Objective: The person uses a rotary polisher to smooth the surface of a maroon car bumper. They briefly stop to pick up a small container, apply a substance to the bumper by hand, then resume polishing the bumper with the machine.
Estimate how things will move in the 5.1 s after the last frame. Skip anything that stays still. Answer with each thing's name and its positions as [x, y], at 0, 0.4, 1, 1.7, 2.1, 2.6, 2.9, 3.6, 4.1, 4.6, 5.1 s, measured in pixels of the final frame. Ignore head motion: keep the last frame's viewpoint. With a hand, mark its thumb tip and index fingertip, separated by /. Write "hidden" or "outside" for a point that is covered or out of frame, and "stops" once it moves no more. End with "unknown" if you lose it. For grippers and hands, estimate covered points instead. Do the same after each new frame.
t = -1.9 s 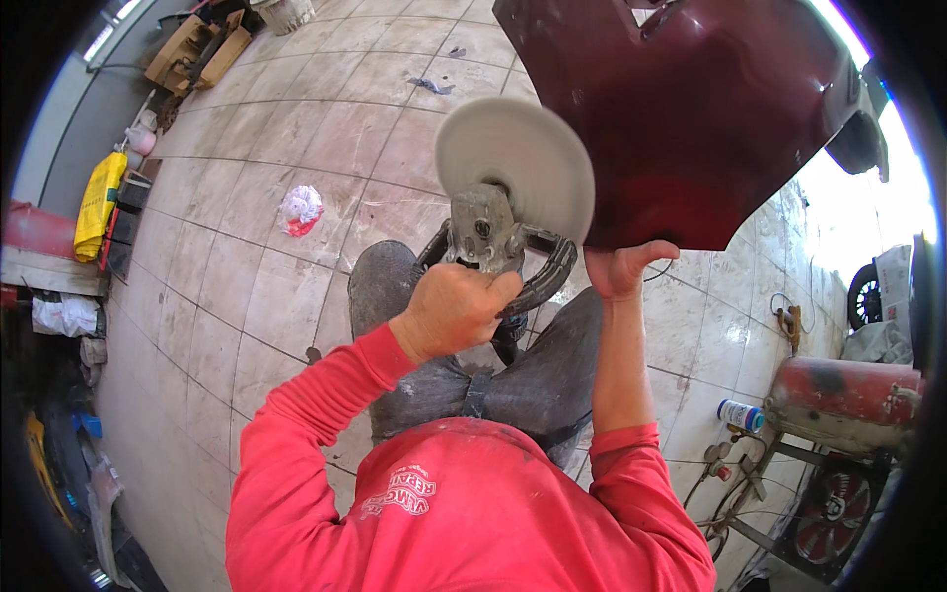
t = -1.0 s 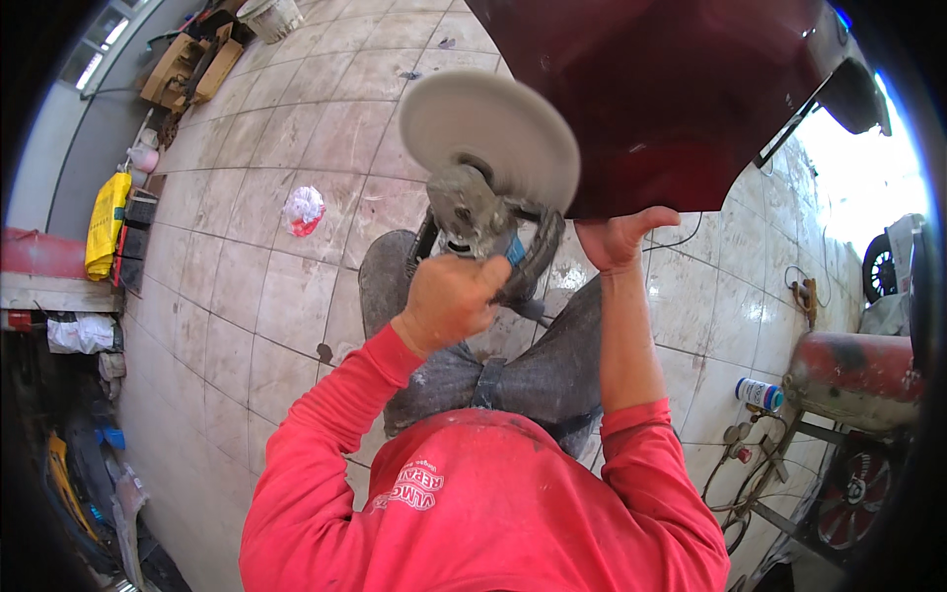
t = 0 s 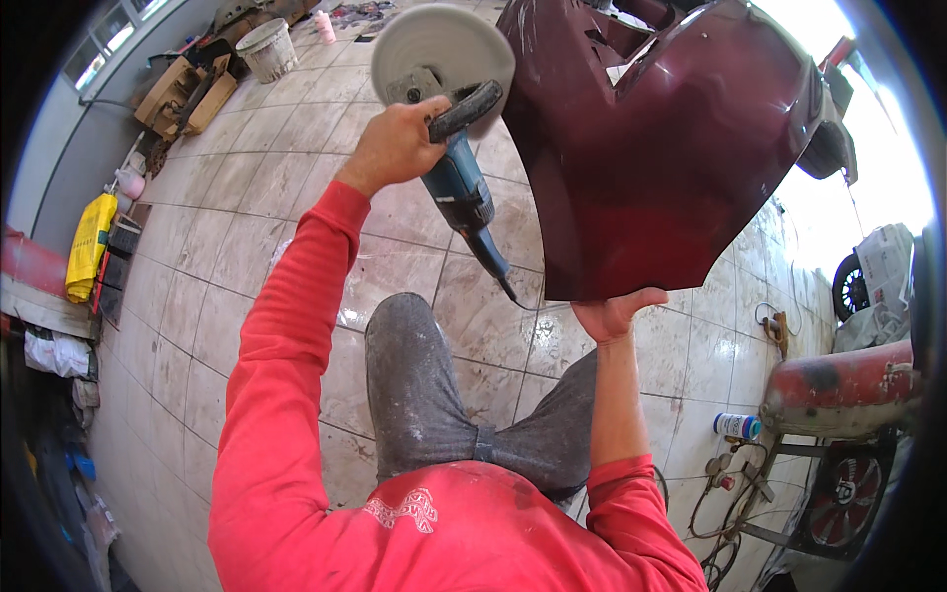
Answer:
rotary polisher with white pad: [444, 141] [480, 217] [474, 143] [505, 158] [524, 147] [484, 94] [536, 184] [455, 88] [522, 194] [482, 131] [481, 190]
maroon car bumper: [658, 130] [658, 130] [669, 132] [674, 136] [680, 136] [663, 126] [664, 133] stops
left hand: [446, 137]/[448, 118] [481, 280]/[485, 264] [469, 141]/[480, 118] [484, 191]/[504, 168] [509, 140]/[529, 112] [471, 80]/[491, 54] [510, 231]/[532, 204] [456, 76]/[475, 53] [512, 267]/[529, 245] [481, 131]/[497, 104] [474, 250]/[479, 230]
right hand: [672, 298]/[598, 225] [670, 299]/[599, 223] [660, 298]/[594, 226] [652, 297]/[581, 228] [652, 292]/[581, 227] [663, 289]/[596, 219] [658, 287]/[594, 224] [666, 287]/[601, 224] unknown

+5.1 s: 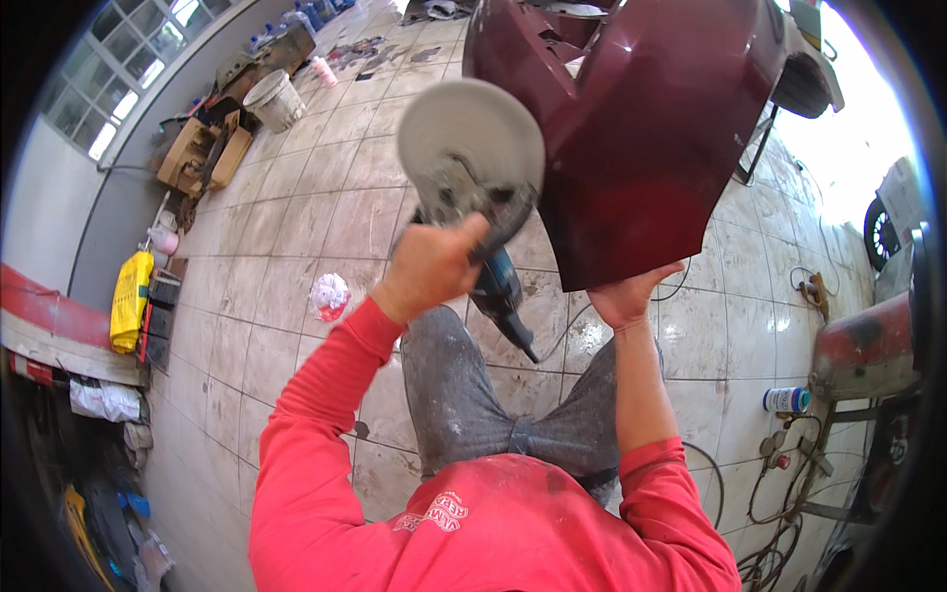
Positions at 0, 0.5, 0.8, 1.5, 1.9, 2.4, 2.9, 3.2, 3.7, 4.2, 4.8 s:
rotary polisher with white pad: [473, 200] [509, 301] [514, 306] [576, 330] [555, 314] [545, 306] [567, 269] [545, 287] [519, 302] [513, 286] [432, 136]
maroon car bumper: [636, 111] [632, 119] [625, 130] [592, 109] [596, 98] [601, 106] [609, 120] [598, 123] [610, 123] [645, 102] [669, 121]
left hand: [478, 255]/[477, 236] [520, 368]/[522, 355] [522, 378]/[524, 365] [570, 435]/[579, 430] [556, 415]/[570, 393] [555, 384]/[565, 352] [569, 352]/[584, 313] [553, 367]/[564, 334] [535, 371]/[538, 343] [534, 358]/[535, 342] [441, 163]/[444, 140]
right hand: [687, 263]/[612, 211] [703, 264]/[627, 206] [694, 257]/[615, 202] [616, 237]/[575, 230] [593, 230]/[554, 229] [608, 241]/[564, 234] [607, 244]/[572, 232] [608, 240]/[567, 231] [623, 238]/[574, 224] [667, 273]/[623, 226] [699, 290]/[669, 249]

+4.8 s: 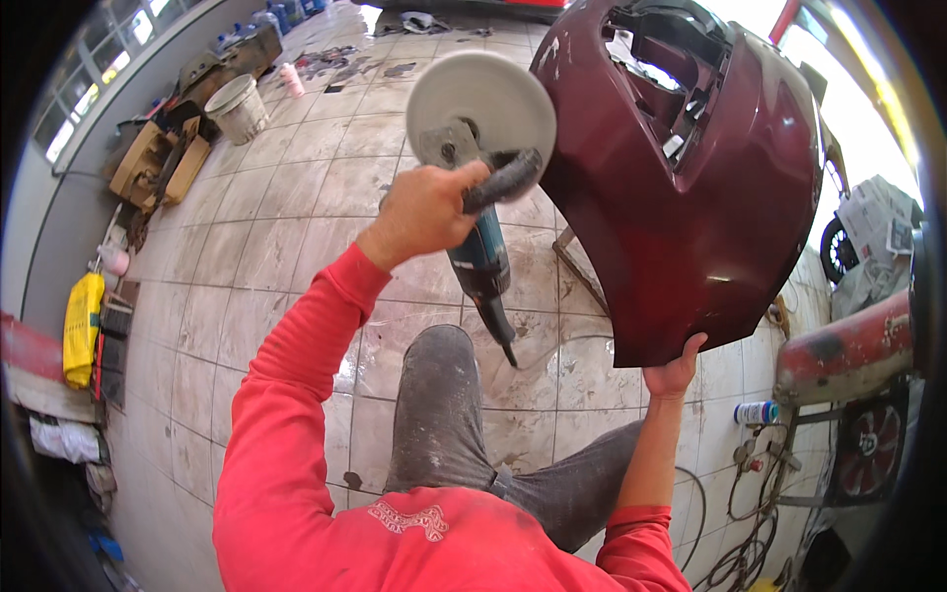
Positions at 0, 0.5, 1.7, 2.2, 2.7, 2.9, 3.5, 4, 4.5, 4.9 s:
rotary polisher with white pad: [471, 178] [462, 161] [574, 210] [499, 136] [531, 214] [503, 153] [547, 282] [476, 230] [536, 312] [563, 382]
maroon car bumper: [688, 178] [694, 179] [712, 211] [661, 206] [667, 210] [659, 204] [677, 218] [676, 188] [666, 192] [655, 196]
left hand: [478, 210]/[485, 185] [459, 177]/[464, 159] [539, 285]/[567, 276] [492, 156]/[519, 131] [518, 223]/[543, 195] [499, 168]/[520, 147] [531, 343]/[546, 324] [473, 236]/[473, 204] [542, 370]/[551, 350] [578, 448]/[590, 428]
right hand: [706, 336]/[675, 296] [717, 334]/[689, 295] [699, 335]/[667, 292] [719, 334]/[683, 282] [718, 327]/[691, 278] [716, 323]/[686, 274] [720, 329]/[679, 274] [725, 320]/[677, 266] [682, 300]/[642, 270] [672, 299]/[626, 274]

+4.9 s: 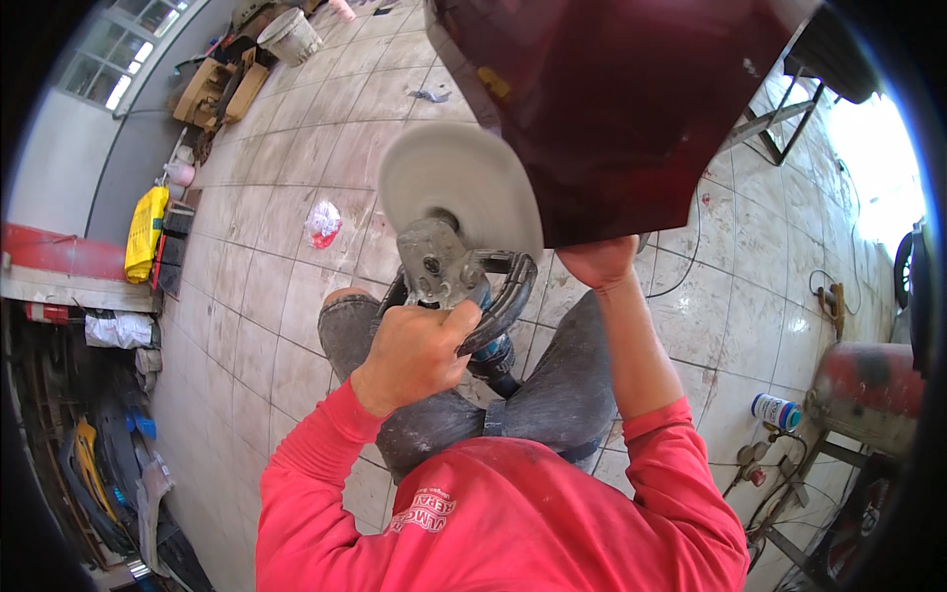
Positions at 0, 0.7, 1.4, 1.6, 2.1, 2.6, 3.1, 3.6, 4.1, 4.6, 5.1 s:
rotary polisher with white pad: [448, 263] [463, 239] [490, 256] [467, 267] [503, 227] [439, 118] [389, 31] [435, 136] [489, 122] [508, 168] [532, 357]
maroon car bumper: [599, 74] [582, 53] [579, 44] [580, 41] [655, 3] [666, 23] [654, 53] [665, 71] [704, 0] [722, 4] [722, 4]
left hand: [463, 347]/[466, 322] [484, 343]/[493, 312] [513, 362]/[527, 333] [498, 355]/[504, 320] [514, 333]/[531, 302] [442, 176]/[448, 145] [389, 34]/[402, 10] [411, 207]/[420, 166] [495, 243]/[507, 187] [565, 295]/[561, 228] [510, 342]/[470, 283]
right hand: [629, 203]/[568, 164] [586, 204]/[547, 180] [582, 197]/[536, 181] [586, 191]/[537, 172] [619, 196]/[559, 175] [640, 203]/[586, 169] [674, 215]/[616, 170] [708, 242]/[669, 198] [827, 143]/[729, 120] [815, 154]/[744, 182] [712, 528]/[691, 457]

